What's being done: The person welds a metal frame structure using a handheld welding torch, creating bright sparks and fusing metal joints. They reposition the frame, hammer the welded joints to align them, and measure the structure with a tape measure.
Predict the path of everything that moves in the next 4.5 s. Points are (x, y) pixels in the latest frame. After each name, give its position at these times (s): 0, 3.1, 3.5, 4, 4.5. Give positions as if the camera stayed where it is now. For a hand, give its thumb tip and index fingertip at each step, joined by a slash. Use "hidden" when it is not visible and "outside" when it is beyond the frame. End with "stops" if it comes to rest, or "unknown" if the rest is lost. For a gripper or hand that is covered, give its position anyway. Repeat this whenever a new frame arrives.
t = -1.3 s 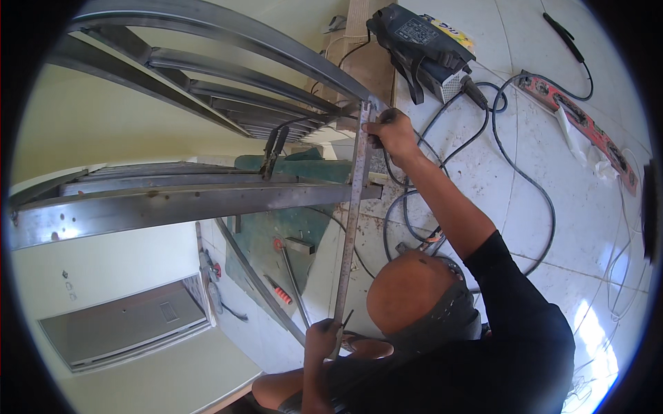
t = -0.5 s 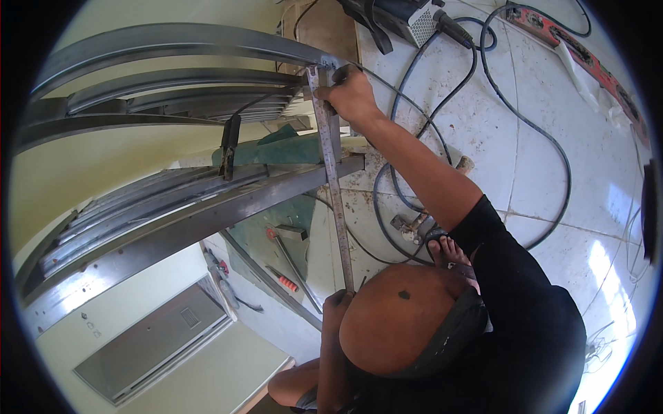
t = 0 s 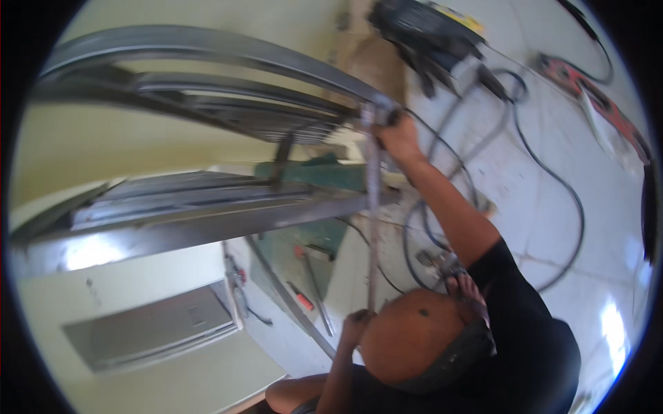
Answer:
tape measure: (366, 321) (361, 328) (345, 348) outside outside
left hand: (370, 312)/(373, 314) (360, 306)/(359, 306) (345, 328)/(343, 327) outside/(194, 411) outside
right hand: (372, 125)/(385, 122) (587, 261)/(600, 256) (588, 267)/(601, 261) (592, 267)/(606, 261) (592, 269)/(606, 263)

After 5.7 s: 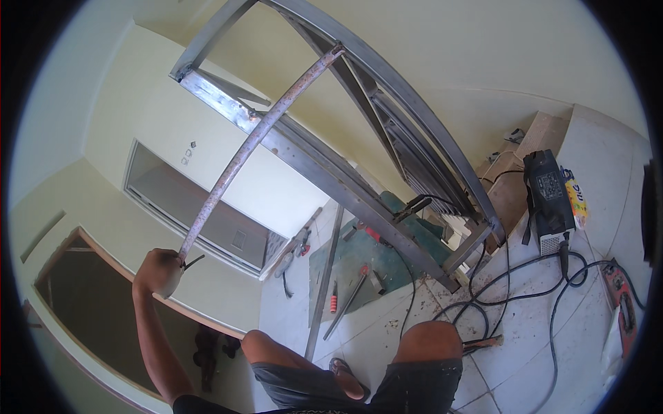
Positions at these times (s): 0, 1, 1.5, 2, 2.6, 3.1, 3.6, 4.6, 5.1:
tape measure: (171, 279) (173, 277) (173, 277) (171, 277) (316, 360) (345, 367) (351, 359) (352, 348) (352, 346)
left hand: (178, 262)/(179, 266) (180, 259)/(180, 263) (180, 259)/(181, 262) (177, 258)/(177, 266) (326, 347)/(326, 351) (360, 354)/(360, 351) (363, 349)/(363, 346) (364, 336)/(364, 337) (365, 333)/(364, 335)

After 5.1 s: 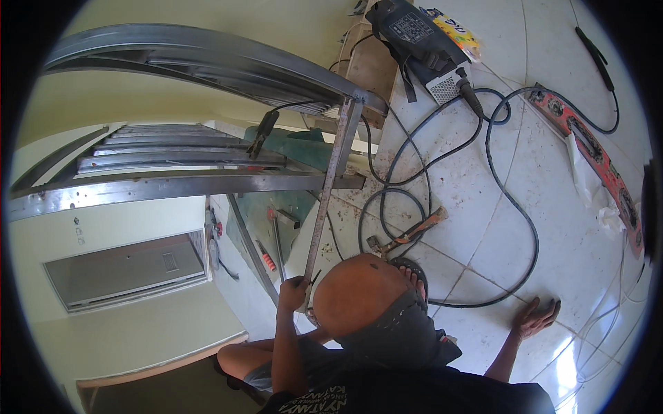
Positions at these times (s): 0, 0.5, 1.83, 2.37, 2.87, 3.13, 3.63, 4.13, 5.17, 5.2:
tape measure: (305, 299) (272, 302) (144, 379) (132, 373) (130, 368) (134, 370) (239, 320) (216, 359) hidden hidden
left hand: (306, 280)/(307, 281) (272, 288)/(271, 287) (135, 359)/(138, 359) (124, 356)/(128, 355) (122, 352)/(126, 351) (125, 353)/(128, 352) (242, 321)/(246, 326) (226, 341)/(235, 343) unknown
right hand: (541, 298)/(557, 299) (538, 296)/(556, 298) (533, 297)/(553, 291) (532, 299)/(551, 291) (530, 301)/(548, 291) (529, 303)/(547, 292) (542, 293)/(559, 292) (476, 358)/(489, 350) unknown

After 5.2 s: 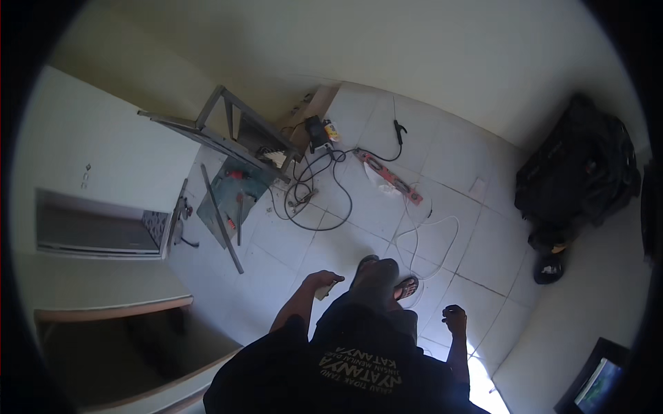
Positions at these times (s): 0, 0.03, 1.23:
tape measure: (324, 290) (330, 294) (514, 277)
left hand: (339, 279)/(328, 287) (348, 282)/(337, 291) (524, 259)/(505, 265)
right hand: (443, 310)/(444, 308) (449, 308)/(451, 306) (519, 211)/(513, 201)

